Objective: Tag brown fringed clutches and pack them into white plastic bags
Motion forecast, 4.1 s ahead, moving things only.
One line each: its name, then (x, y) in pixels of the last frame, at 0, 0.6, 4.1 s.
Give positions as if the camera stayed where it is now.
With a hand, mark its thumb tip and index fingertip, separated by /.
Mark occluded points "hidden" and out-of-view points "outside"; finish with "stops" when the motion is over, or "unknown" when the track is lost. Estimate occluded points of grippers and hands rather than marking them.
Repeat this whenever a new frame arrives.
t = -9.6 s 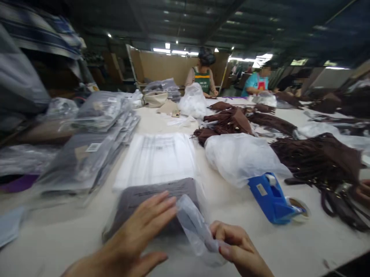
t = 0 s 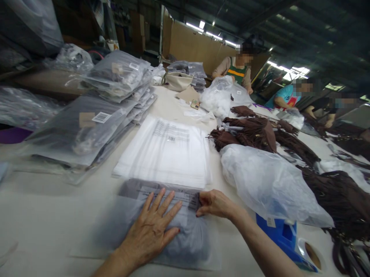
translucent white plastic bag with barcode: (161, 224) (157, 227) (153, 225)
left hand: (176, 228)/(182, 204) (175, 228)/(181, 204) (118, 215)/(125, 195)
right hand: (198, 213)/(208, 208) (218, 220)/(222, 223) (151, 234)/(157, 243)

